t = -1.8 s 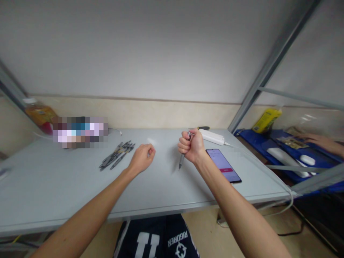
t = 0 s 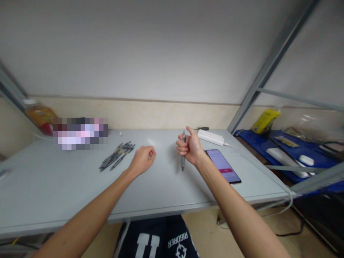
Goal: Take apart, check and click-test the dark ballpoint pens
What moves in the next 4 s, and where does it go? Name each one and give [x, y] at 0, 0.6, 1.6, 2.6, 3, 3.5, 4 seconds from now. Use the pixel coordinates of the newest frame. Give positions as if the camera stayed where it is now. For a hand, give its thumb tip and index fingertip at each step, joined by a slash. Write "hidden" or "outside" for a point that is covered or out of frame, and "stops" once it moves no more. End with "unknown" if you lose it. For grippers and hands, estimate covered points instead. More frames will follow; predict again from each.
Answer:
dark ballpoint pen: [183, 150] [183, 148] hidden hidden [198, 161] stops
left hand: [154, 154]/[154, 156] [154, 154]/[155, 156] [154, 155]/[155, 157] [153, 154]/[155, 155] [141, 150]/[140, 145] [133, 148]/[132, 146] [138, 146]/[136, 146]
right hand: [185, 129]/[183, 138] [179, 146]/[181, 147] [192, 149]/[191, 149] [186, 150]/[183, 147] [172, 157]/[169, 153] stops

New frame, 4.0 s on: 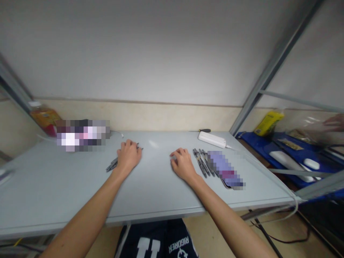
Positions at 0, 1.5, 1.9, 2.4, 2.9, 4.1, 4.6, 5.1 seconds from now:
dark ballpoint pen: [134, 149] [146, 153] [163, 159] [169, 150] [168, 154] [162, 160] [168, 154] [169, 155]
left hand: [139, 148]/[137, 147] [147, 155]/[155, 155] [164, 159]/[165, 157] [158, 151]/[158, 149] [160, 153]/[160, 153] [154, 161]/[156, 164] [166, 157]/[165, 152] [165, 156]/[165, 157]
right hand: [173, 160]/[171, 157] [172, 160]/[169, 157] [165, 164]/[163, 162] [181, 147]/[179, 150] [172, 157]/[173, 157] unknown

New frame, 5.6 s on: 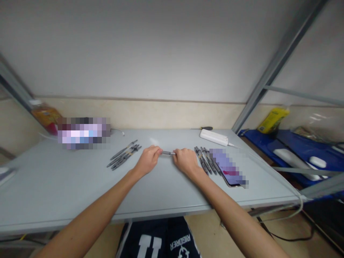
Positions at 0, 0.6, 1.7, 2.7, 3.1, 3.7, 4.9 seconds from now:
dark ballpoint pen: [168, 153] [167, 149] [167, 148] [169, 145] [170, 143] [170, 142] [169, 148]
left hand: [161, 150]/[160, 158] [157, 144]/[155, 147] [155, 144]/[153, 147] [156, 144]/[156, 146] [154, 142]/[153, 144] [154, 143]/[153, 144] [159, 147]/[158, 148]
right hand: [174, 153]/[176, 155] [177, 149]/[177, 149] [178, 147]/[176, 151] [182, 146]/[183, 142] [188, 142]/[189, 140] [188, 143]/[188, 140] [180, 147]/[180, 148]

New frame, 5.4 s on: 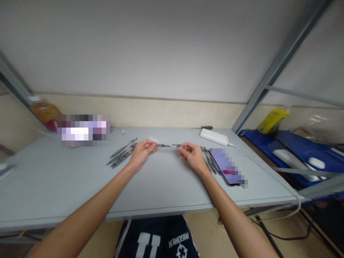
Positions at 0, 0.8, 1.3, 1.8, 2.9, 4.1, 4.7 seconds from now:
dark ballpoint pen: [169, 145] [169, 147] [169, 147] [169, 150] [169, 153] [170, 154] [185, 150]
left hand: [158, 144]/[156, 145] [158, 144]/[156, 146] [158, 145]/[157, 147] [160, 146]/[158, 149] [162, 150]/[162, 151] [162, 152]/[161, 156] [169, 157]/[170, 156]
right hand: [178, 147]/[179, 149] [178, 148]/[177, 146] [177, 150]/[177, 149] [174, 153]/[173, 151] [171, 155]/[170, 159] [173, 154]/[173, 160] [190, 138]/[189, 141]

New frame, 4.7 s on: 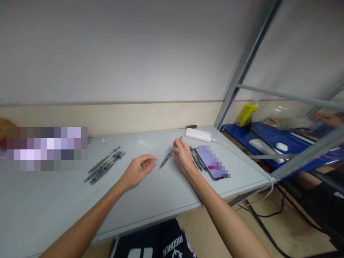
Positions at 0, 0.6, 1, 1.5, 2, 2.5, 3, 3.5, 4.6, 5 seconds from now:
dark ballpoint pen: [170, 153] [182, 147] [184, 150] [186, 148] [186, 150] [173, 151] hidden hidden [183, 157] [183, 157]
left hand: [155, 163]/[157, 161] [136, 157]/[137, 155] [138, 157]/[139, 157] [138, 158]/[140, 158] [133, 157]/[135, 155] [126, 156]/[128, 154] [124, 157]/[125, 154] [122, 158]/[125, 155] [152, 161]/[153, 162] [150, 158]/[151, 158]
right hand: [174, 140]/[173, 143] [185, 128]/[186, 137] [185, 129]/[187, 137] [188, 127]/[189, 137] [185, 130]/[186, 137] [170, 149]/[170, 150] [180, 149]/[181, 140] [175, 149]/[177, 142] [156, 160]/[154, 161] [160, 155]/[158, 156]

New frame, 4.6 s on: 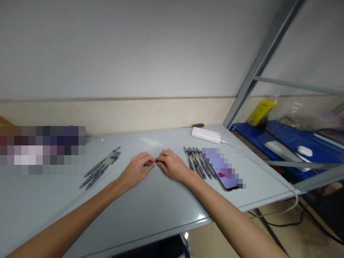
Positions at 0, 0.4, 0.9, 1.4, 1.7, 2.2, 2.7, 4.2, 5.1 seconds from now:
dark ballpoint pen: [154, 163] [156, 158] [156, 164] [152, 168] [151, 166] [158, 155] [156, 155] [158, 152] [155, 148]
left hand: [154, 164]/[155, 164] [152, 161]/[153, 160] [149, 161]/[149, 165] [145, 157]/[144, 165] [142, 160]/[142, 165] [147, 157]/[150, 156] [144, 151]/[145, 151] [143, 151]/[141, 155] [133, 145]/[133, 161]
right hand: [158, 163]/[156, 163] [163, 158]/[161, 158] [159, 162]/[158, 175] [154, 170]/[162, 178] [151, 171]/[161, 177] [164, 158]/[165, 159] [163, 155]/[161, 157] [168, 151]/[167, 149] [177, 145]/[176, 143]

